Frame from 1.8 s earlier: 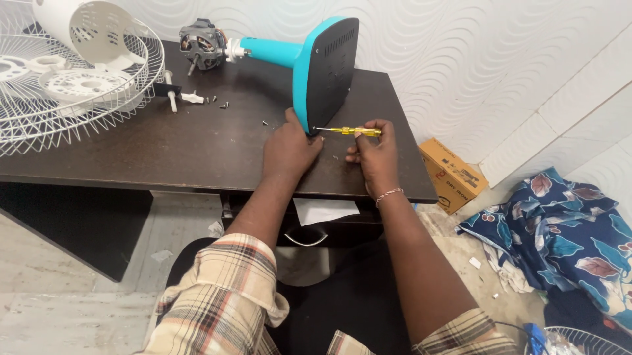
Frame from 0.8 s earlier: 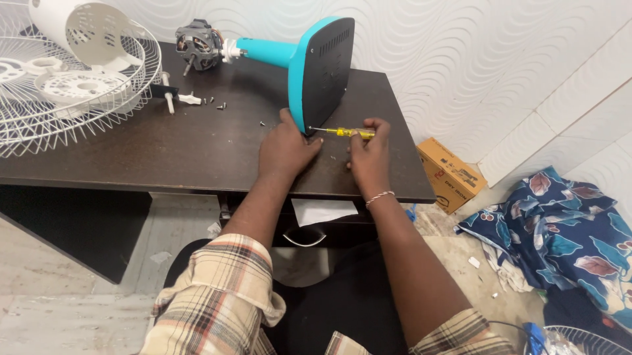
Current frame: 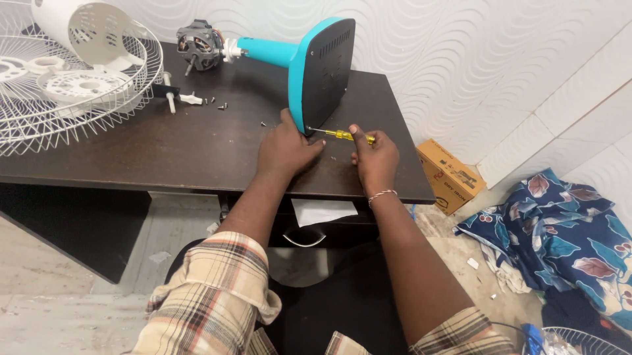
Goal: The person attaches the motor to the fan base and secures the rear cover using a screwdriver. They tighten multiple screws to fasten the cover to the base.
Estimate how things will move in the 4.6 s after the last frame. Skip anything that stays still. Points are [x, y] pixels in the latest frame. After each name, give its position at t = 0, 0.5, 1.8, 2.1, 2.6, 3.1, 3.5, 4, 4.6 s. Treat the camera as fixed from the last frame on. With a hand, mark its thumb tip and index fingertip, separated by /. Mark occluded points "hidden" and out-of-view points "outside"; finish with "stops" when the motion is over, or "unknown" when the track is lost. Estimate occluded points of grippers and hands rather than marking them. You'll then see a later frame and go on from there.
right hand: [351, 127]/[358, 143] [357, 128]/[368, 118] [362, 128]/[366, 125] [358, 124]/[361, 136] [365, 124]/[369, 126] [358, 123]/[359, 137] [364, 126]/[360, 133] [356, 129]/[358, 129] [352, 126]/[357, 140]

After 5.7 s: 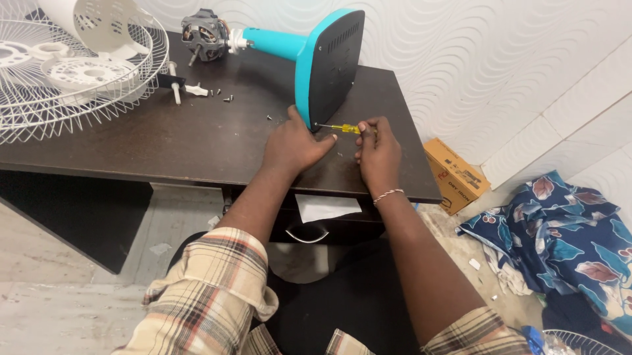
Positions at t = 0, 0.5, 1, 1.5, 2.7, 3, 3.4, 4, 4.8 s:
left hand: [332, 139]/[293, 111] [334, 140]/[293, 114] [332, 138]/[294, 113] [331, 138]/[293, 113] [330, 138]/[289, 113] [330, 138]/[291, 114] [330, 139]/[290, 114] [324, 134]/[294, 103] [314, 116]/[289, 108]
right hand: [359, 123]/[361, 128] [360, 122]/[365, 136] [368, 128]/[371, 130] [365, 127]/[367, 130] [360, 122]/[361, 150] [360, 121]/[361, 151] [359, 121]/[361, 152] [370, 123]/[367, 135] [369, 122]/[365, 134]

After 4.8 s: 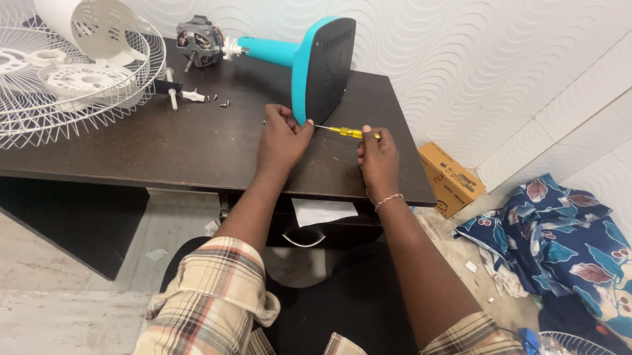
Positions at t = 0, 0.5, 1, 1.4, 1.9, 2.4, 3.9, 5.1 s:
yellow-handled screwdriver: [349, 132] [345, 129] [350, 133] [348, 133] [282, 71] [260, 75] [244, 98] [225, 91]
left hand: [311, 121]/[286, 113] [321, 131]/[308, 125] [319, 130]/[316, 126] [315, 130]/[312, 128] [265, 100]/[270, 102] [254, 99]/[263, 106] [257, 101]/[261, 98] [320, 147]/[296, 96]
right hand: [365, 127]/[361, 139] [366, 125]/[358, 140] [372, 122]/[361, 135] [380, 122]/[363, 131] [382, 121]/[362, 132] [382, 121]/[362, 133] [379, 121]/[359, 134] [373, 123]/[357, 134]

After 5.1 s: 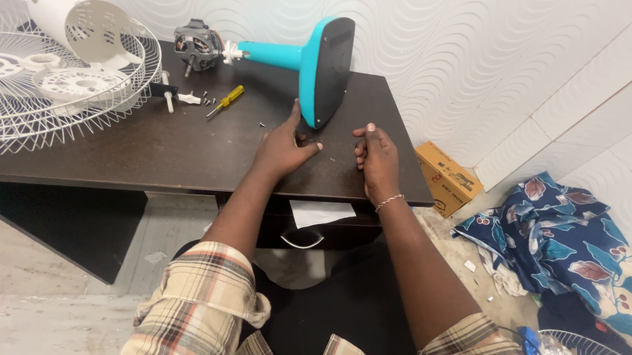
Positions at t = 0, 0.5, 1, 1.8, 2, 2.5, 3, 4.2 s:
teal fan base with motor: [302, 63] [323, 68] [319, 63] [319, 63] [319, 63] [319, 63] [319, 63] [322, 50]
left hand: [318, 150]/[294, 99] [328, 161]/[322, 114] [315, 155]/[316, 143] [235, 114]/[229, 82] [219, 101]/[204, 67] [211, 87]/[184, 47] [194, 84]/[185, 57] [197, 68]/[196, 60]
right hand: [371, 125]/[355, 136] [363, 127]/[354, 137] [354, 129]/[345, 138] [297, 144]/[307, 146] [290, 136]/[301, 139] [251, 100]/[262, 90] [283, 63]/[286, 72] [303, 53]/[306, 57]

